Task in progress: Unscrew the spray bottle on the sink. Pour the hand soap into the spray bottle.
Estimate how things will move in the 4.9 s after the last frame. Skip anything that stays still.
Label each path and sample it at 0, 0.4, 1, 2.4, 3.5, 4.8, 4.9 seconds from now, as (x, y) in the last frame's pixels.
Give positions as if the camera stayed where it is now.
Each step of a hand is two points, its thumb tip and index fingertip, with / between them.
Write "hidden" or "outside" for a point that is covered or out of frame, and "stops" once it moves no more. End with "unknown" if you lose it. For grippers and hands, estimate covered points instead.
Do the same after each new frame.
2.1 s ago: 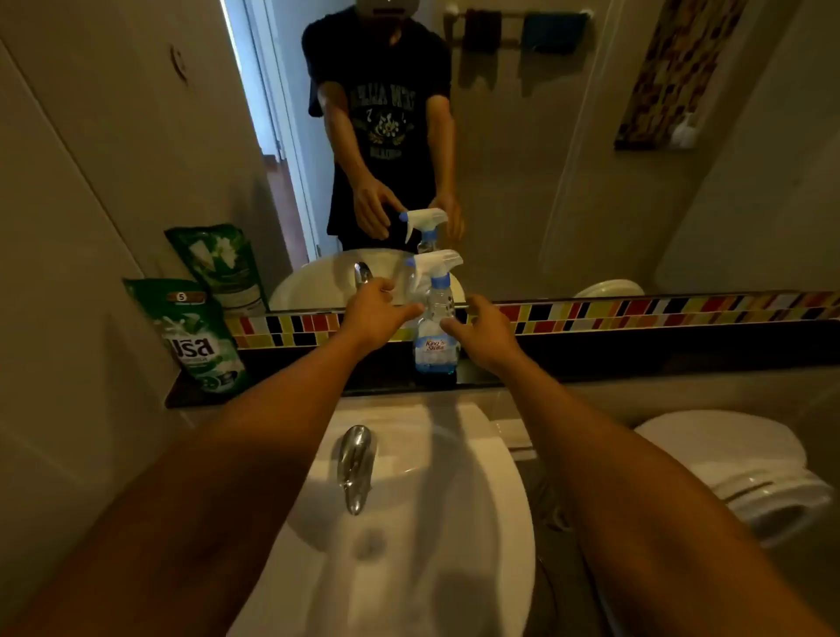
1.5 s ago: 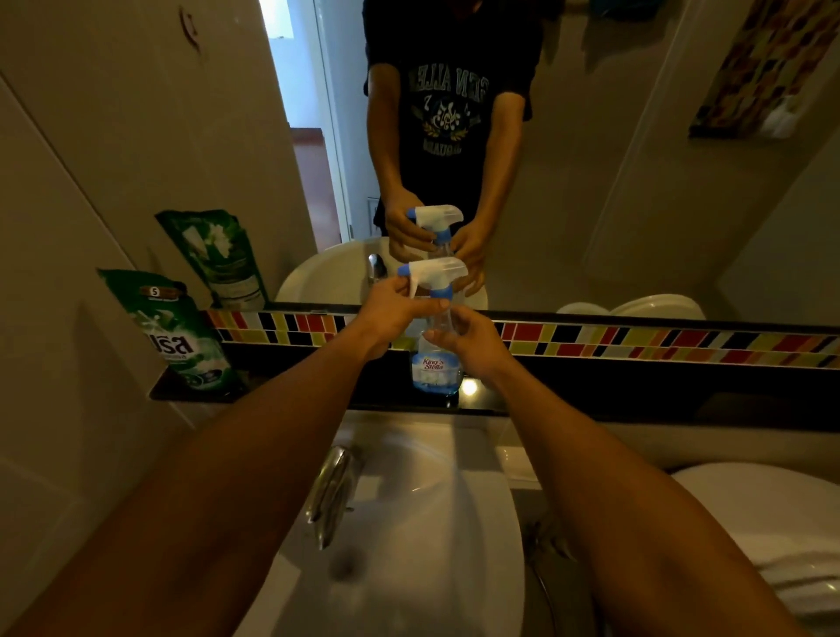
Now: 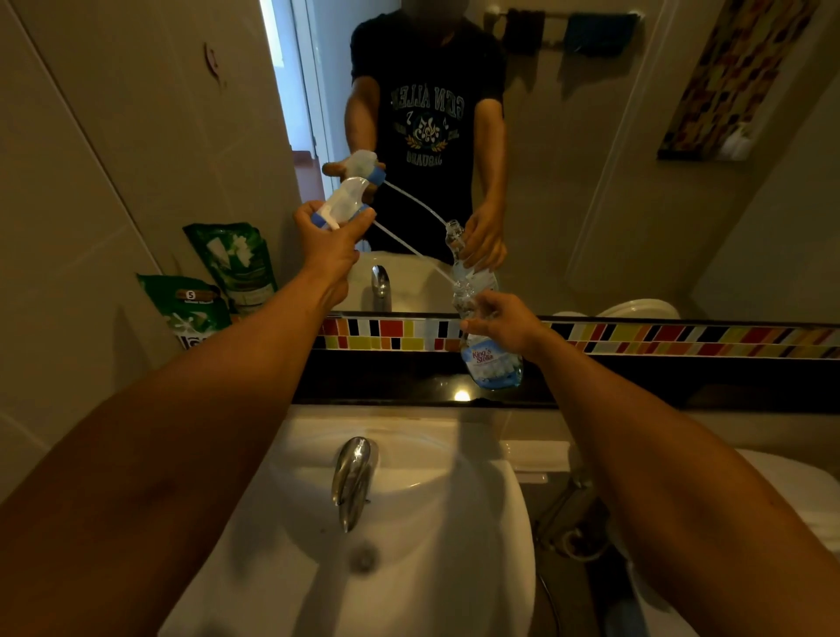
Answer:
clear spray bottle body with blue label: (488, 344) (497, 343) (486, 335) (399, 343) (403, 334) stops
white and blue spray trigger head with tube: (344, 205) (319, 204) (288, 234) (347, 365) (341, 371) stops
left hand: (371, 214)/(330, 205) (348, 205)/(306, 205) (294, 228)/(281, 239) (336, 368)/(336, 370) (240, 361)/(238, 354) (157, 318)/(166, 319) (161, 318)/(167, 316)
right hand: (464, 325)/(470, 318) (474, 324)/(478, 315) (470, 312)/(475, 300) (392, 326)/(397, 305) (339, 355)/(344, 345) (235, 336)/(231, 340) (239, 334)/(233, 339)

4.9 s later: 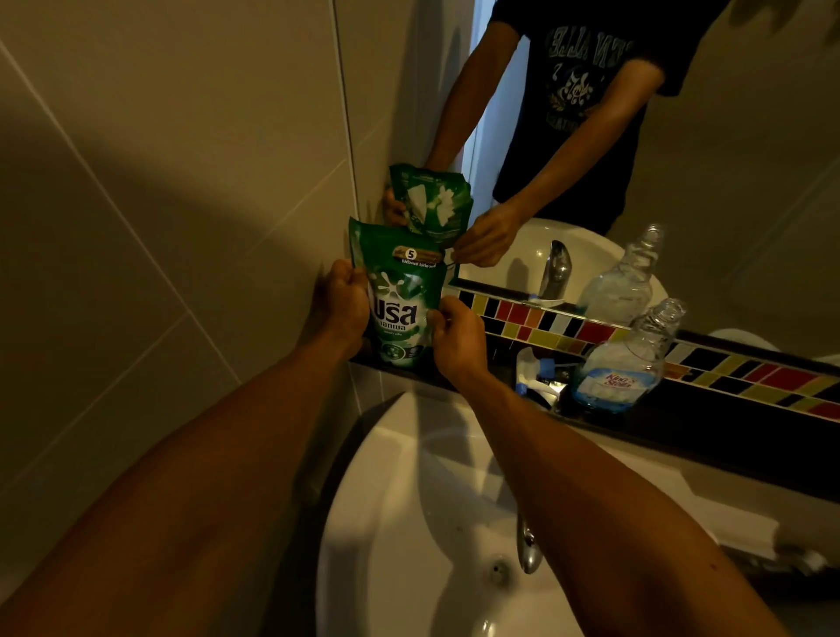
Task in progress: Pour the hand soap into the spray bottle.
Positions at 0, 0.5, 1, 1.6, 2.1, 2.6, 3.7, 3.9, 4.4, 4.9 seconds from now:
green soap refill pouch: (398, 294) (467, 295) (584, 320) (611, 326) (590, 332) (582, 335) (584, 330) (581, 328) stops
left hand: (361, 275)/(369, 276) (427, 253)/(439, 260) (559, 257)/(565, 259) (592, 263)/(602, 265) (583, 267)/(585, 273) (586, 266)/(585, 273) (595, 253)/(596, 265) (589, 250)/(592, 263) stops
right hand: (436, 310)/(429, 314) (511, 318)/(508, 324) (629, 358)/(613, 360) (651, 367)/(636, 368) (630, 367)/(629, 379) (624, 370)/(624, 377) (631, 365)/(620, 370) (629, 365)/(617, 368) stops

